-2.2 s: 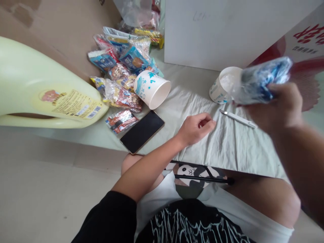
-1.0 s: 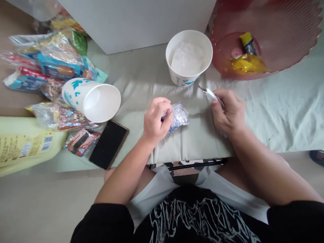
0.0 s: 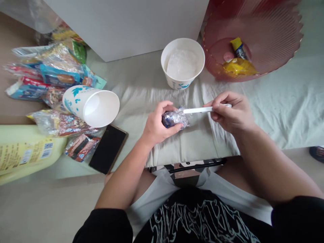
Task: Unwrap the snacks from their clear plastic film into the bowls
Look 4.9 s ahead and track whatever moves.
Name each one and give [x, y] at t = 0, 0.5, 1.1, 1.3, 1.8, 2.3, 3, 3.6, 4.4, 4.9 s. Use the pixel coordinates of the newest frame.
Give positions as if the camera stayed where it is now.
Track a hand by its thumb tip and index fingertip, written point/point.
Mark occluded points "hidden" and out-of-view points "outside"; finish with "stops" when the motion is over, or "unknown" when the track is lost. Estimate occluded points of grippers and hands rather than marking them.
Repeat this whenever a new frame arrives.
white utility knife: [204, 109] [204, 114] [219, 101] [213, 104] [221, 102] stops
clear plastic film: [176, 119] [177, 119] [174, 123] [173, 124] [175, 120] [174, 120] [180, 118] [183, 124] [180, 119] [183, 114]
blue Oreo packet: [172, 119] [172, 119] [170, 124] [169, 125] [173, 120] [181, 121] [180, 118] [183, 124] [180, 119] [172, 115]
left hand: [182, 126]/[172, 105] [182, 126]/[174, 107] [170, 128]/[170, 120] [176, 135]/[173, 117] [180, 127]/[175, 114] [164, 114]/[158, 102] [148, 112]/[144, 108] [174, 122]/[170, 122] [165, 108]/[161, 117] [156, 103]/[155, 113]
right hand: [211, 106]/[215, 109] [205, 112]/[209, 113] [227, 100]/[231, 101] [221, 97]/[224, 98] [186, 123]/[183, 109] [185, 131]/[180, 116] [206, 115]/[211, 115] [196, 121]/[196, 120] [200, 111]/[197, 113] [207, 104]/[206, 102]

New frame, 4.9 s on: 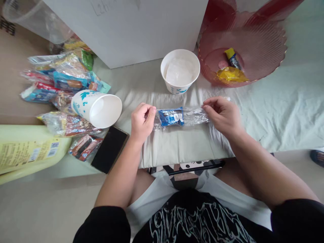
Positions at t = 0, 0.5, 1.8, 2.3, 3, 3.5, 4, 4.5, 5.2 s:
clear plastic film: [181, 116] [182, 116] [184, 120] [185, 120] [182, 121] [180, 122] [181, 121] [178, 123] [186, 124]
blue Oreo packet: hidden hidden [181, 113] [181, 121] [181, 122] [179, 123] [179, 120] [174, 122] [173, 120]
blue Oreo packet: [171, 117] [171, 116] [184, 123] hidden hidden hidden [189, 127] [189, 125] [190, 122]
left hand: [155, 106]/[154, 115] [156, 106]/[154, 115] [165, 115]/[165, 119] [168, 121]/[165, 114] [172, 123]/[169, 123] [165, 123]/[163, 123] [167, 123]/[167, 124] [178, 133]/[177, 136] [176, 131]/[171, 136]
right hand: [204, 107]/[202, 105] [198, 119]/[201, 97] [201, 111]/[201, 116] [205, 114]/[201, 107] [193, 119]/[191, 119] [196, 120]/[196, 123] [198, 120]/[196, 121] [197, 121]/[194, 124] [211, 120]/[212, 124]

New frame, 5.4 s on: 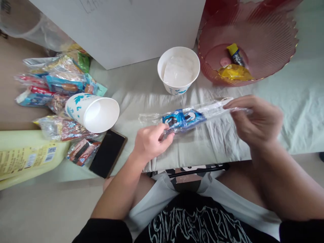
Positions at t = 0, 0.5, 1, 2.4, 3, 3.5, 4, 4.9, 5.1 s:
clear plastic film: [190, 117] [188, 128] [183, 140] [186, 143] [186, 143] [186, 143] [186, 143] [172, 129] [167, 133]
blue Oreo packet: [173, 119] [173, 118] [173, 118] [174, 131] [184, 126] hidden hidden [218, 56] [218, 56]
blue Oreo packet: [193, 117] [192, 121] [192, 121] [194, 131] [190, 133] hidden hidden [241, 63] [241, 63]
left hand: [170, 133]/[168, 133] [162, 149]/[156, 149] [162, 185]/[174, 180] [176, 142]/[168, 122] [178, 136]/[176, 121] [177, 137]/[177, 127] [177, 137]/[178, 128] [154, 123]/[158, 114] [142, 121]/[146, 109]
right hand: [227, 109]/[223, 112] [240, 109]/[242, 112] [217, 152]/[211, 160] [183, 137]/[184, 128] [186, 137]/[179, 131] unknown

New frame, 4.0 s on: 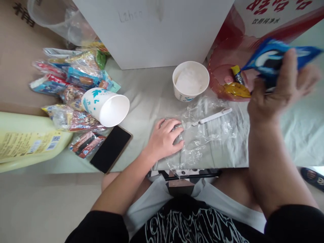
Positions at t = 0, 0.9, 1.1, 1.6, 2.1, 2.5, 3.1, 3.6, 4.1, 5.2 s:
clear plastic film: [192, 137] [178, 132] [175, 134] [171, 136] [174, 127] [182, 119] [189, 114] [185, 123] [187, 126] [192, 117]
left hand: [182, 140]/[183, 132] [162, 124]/[167, 116] [151, 121]/[156, 111] [148, 115]/[155, 108] [181, 153]/[186, 134] [166, 132]/[176, 133] [161, 124]/[165, 125] [157, 119]/[156, 127] [163, 122]/[160, 127] [157, 121]/[158, 122]

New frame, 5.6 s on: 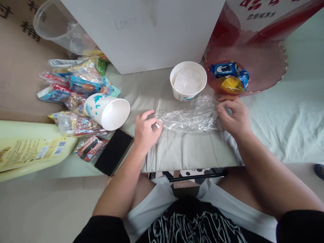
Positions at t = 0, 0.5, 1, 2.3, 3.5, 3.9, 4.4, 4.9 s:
clear plastic film: [188, 117] [187, 125] [187, 122] [186, 121] [183, 117] [184, 111] [185, 108] [187, 110]
left hand: [159, 123]/[160, 125] [162, 128]/[159, 136] [162, 126]/[166, 118] [159, 125]/[154, 121] [152, 116]/[144, 114] [144, 112]/[151, 106] [156, 117]/[151, 112] [155, 113]/[152, 119]
right hand: [217, 107]/[216, 111] [207, 116]/[208, 120] [210, 111]/[211, 116] [210, 124]/[213, 99] [208, 125]/[214, 99] [211, 119]/[217, 97] [213, 116]/[224, 95] [212, 116]/[223, 95]

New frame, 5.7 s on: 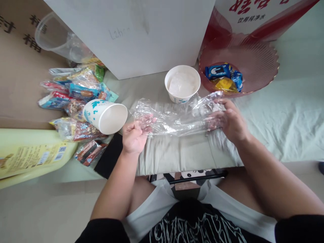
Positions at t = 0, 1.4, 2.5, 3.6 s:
clear plastic film: [177, 119] [173, 125] [172, 120] [173, 118]
left hand: [145, 130]/[137, 136] [145, 131]/[136, 137] [136, 127]/[130, 133] [127, 121]/[122, 126]
right hand: [222, 108]/[212, 103] [195, 147]/[188, 122] [206, 128]/[208, 130] [212, 118]/[224, 118]

